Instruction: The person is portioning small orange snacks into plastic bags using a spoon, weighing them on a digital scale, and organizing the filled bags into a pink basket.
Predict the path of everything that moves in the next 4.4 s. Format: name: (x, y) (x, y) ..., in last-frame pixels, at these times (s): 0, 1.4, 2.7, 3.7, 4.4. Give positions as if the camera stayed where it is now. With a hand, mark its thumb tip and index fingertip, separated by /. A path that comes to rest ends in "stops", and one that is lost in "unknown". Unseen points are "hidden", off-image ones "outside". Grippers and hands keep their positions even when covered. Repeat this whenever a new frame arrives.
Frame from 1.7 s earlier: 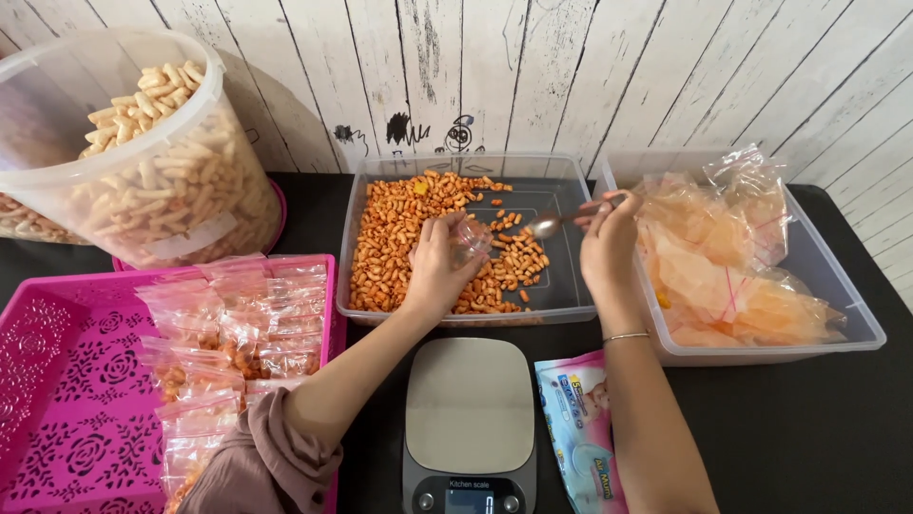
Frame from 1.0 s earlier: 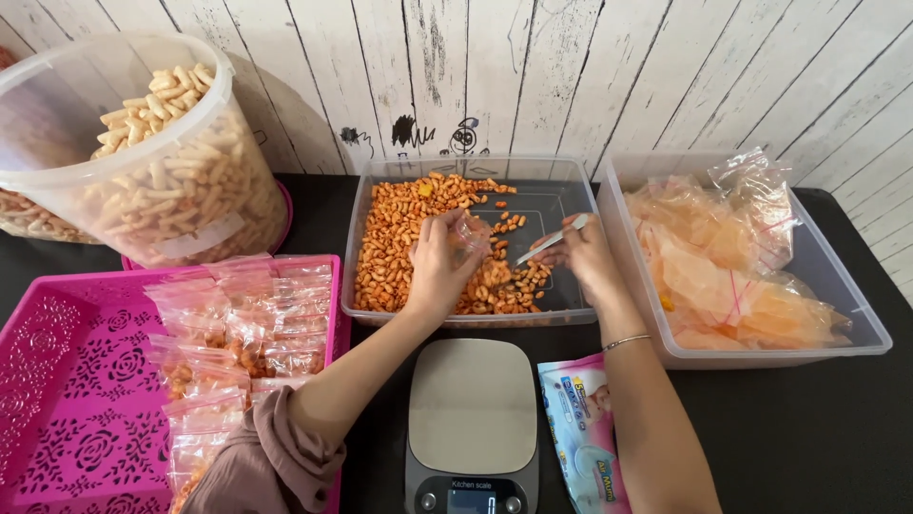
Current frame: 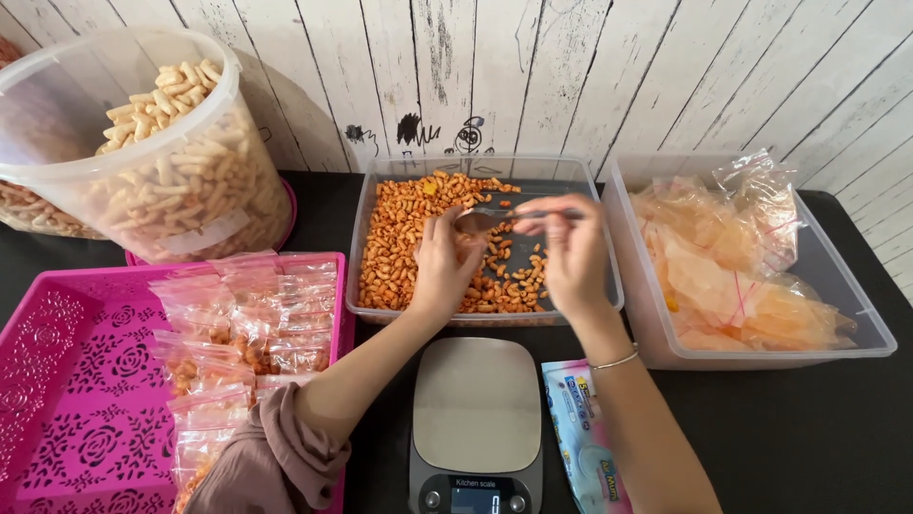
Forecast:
metal spoon: (516, 216) (550, 251) (523, 211) (566, 255) hidden
small clear zip bag with orange snacks: (469, 240) (463, 236) (460, 234) (478, 258) (532, 223)
left hand: (484, 245)/(460, 213) (479, 242)/(452, 207) (473, 237)/(453, 210) (476, 236)/(468, 219) (498, 261)/(487, 239)
right hand: (556, 211)/(553, 200) (586, 219)/(578, 221) (569, 218)/(565, 212) (483, 264)/(482, 245) (555, 212)/(559, 212)

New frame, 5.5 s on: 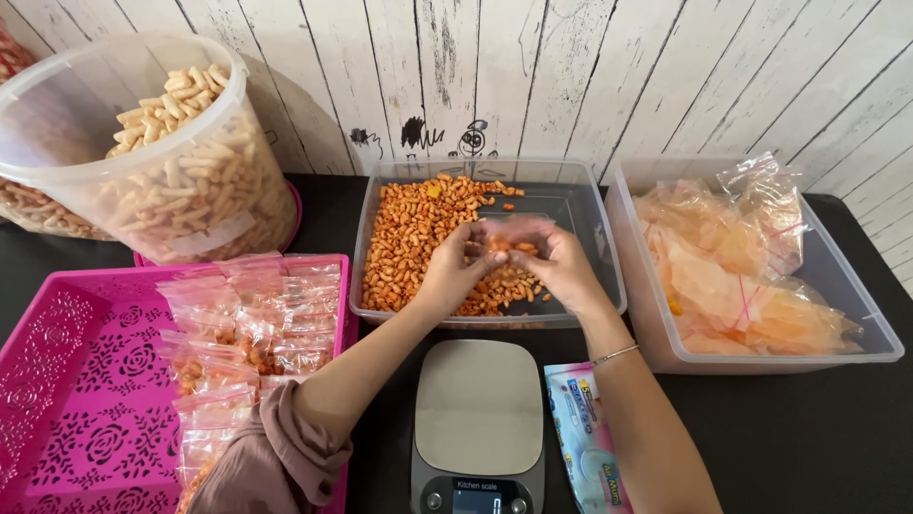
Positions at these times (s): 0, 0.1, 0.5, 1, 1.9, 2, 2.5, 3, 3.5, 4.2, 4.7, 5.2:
small clear zip bag with orange snacks: (511, 241) (509, 240) (507, 239) (508, 234) (495, 238) (495, 239) (498, 245) (493, 271) (486, 355) (476, 408) stops
left hand: (506, 251)/(492, 239) (500, 249)/(487, 251) (497, 250)/(486, 246) (502, 253)/(492, 240) (482, 239)/(476, 249) (481, 238)/(474, 246) (488, 239)/(478, 236) (478, 238)/(473, 242) (464, 304)/(461, 308) (446, 352)/(439, 335) (439, 340)/(433, 337) (438, 344)/(434, 338)
right hand: (499, 260)/(503, 236) (498, 262)/(501, 233) (498, 277)/(506, 239) (501, 271)/(507, 236) (507, 260)/(513, 229) (512, 264)/(516, 240) (504, 251)/(504, 245) (511, 233)/(506, 234) (501, 302)/(500, 301) (520, 337)/(524, 328) (524, 339)/(527, 331) (512, 353)/(515, 336)

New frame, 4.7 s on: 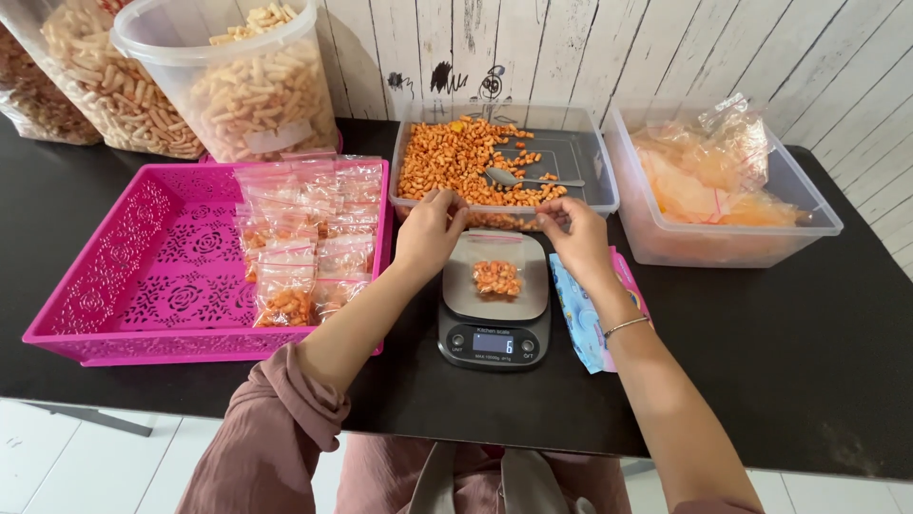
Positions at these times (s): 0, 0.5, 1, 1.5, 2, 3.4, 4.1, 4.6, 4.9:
small clear zip bag with orange snacks: (495, 270) (495, 270) (496, 270) (497, 263) (500, 245) (238, 206) (238, 256) (259, 252) (255, 246)
left hand: (467, 212)/(462, 212) (466, 217)/(462, 216) (468, 226)/(464, 221) (487, 236)/(487, 224) (494, 218)/(493, 206) (203, 171)/(202, 159) (215, 229)/(199, 210) (262, 298)/(249, 258) (263, 292)/(236, 241)
right hand: (537, 218)/(538, 212) (526, 232)/(528, 221) (507, 246)/(505, 228) (507, 229)/(504, 211) (517, 221)/(515, 202) (524, 170)/(520, 166) (529, 178)/(524, 175) (524, 183)/(519, 180) (513, 187)/(511, 186)

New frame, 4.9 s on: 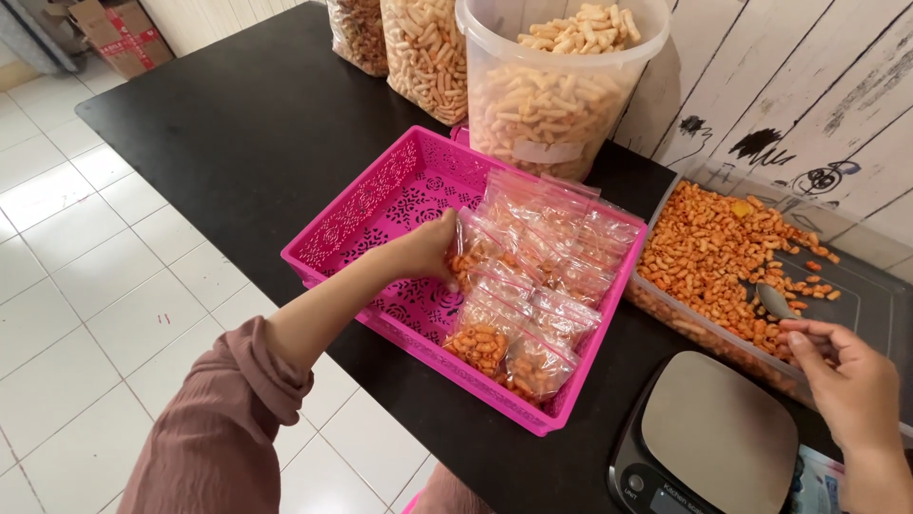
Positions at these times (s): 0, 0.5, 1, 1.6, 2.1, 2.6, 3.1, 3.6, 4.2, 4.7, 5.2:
left hand: (456, 297)/(456, 235) (472, 252)/(485, 223) (491, 232)/(487, 225) (490, 234)/(504, 213) (576, 221)/(578, 216) (792, 330)/(783, 325) (880, 363)/(827, 361) (873, 356)/(826, 359) (869, 354)/(826, 358) stops
right hand: (793, 335)/(787, 329) (789, 335)/(781, 330) (791, 336)/(783, 330) (791, 335)/(785, 331) (792, 332)/(786, 322) outside outside outside outside outside outside

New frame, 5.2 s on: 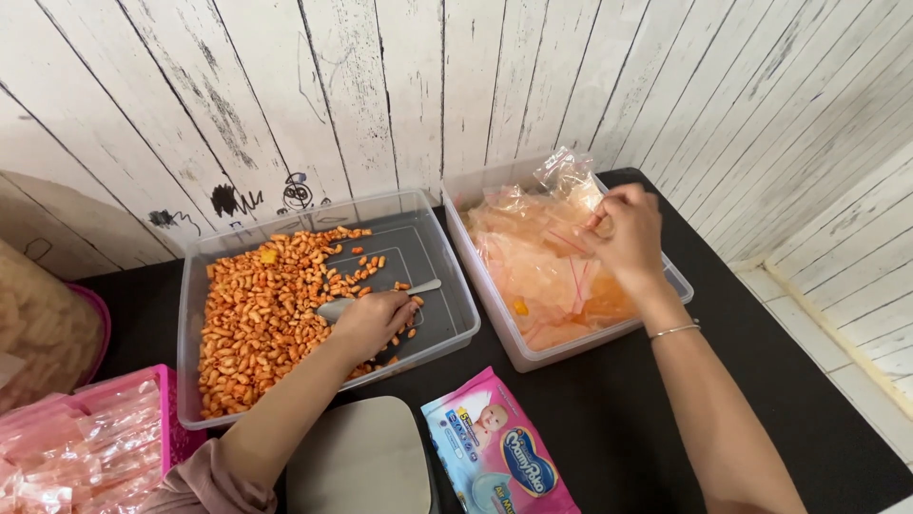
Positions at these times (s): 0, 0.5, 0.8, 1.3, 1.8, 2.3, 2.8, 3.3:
small empty clear zip bag: (573, 234) (538, 239) (532, 231) (543, 252) (545, 231) (453, 214) (361, 260) (342, 285)
left hand: (413, 302)/(403, 320) (418, 286)/(413, 285) (488, 246)/(487, 228) (531, 254)/(526, 248) (521, 241)/(514, 231) (423, 205)/(435, 192) (325, 264)/(329, 257) (290, 294)/(297, 294)
right hand: (580, 233)/(596, 226) (544, 248)/(547, 243) (552, 239)/(555, 232) (544, 247)/(543, 233) (578, 238)/(586, 232) (577, 238)/(575, 231) (390, 254)/(396, 229) (381, 270)/(391, 252)

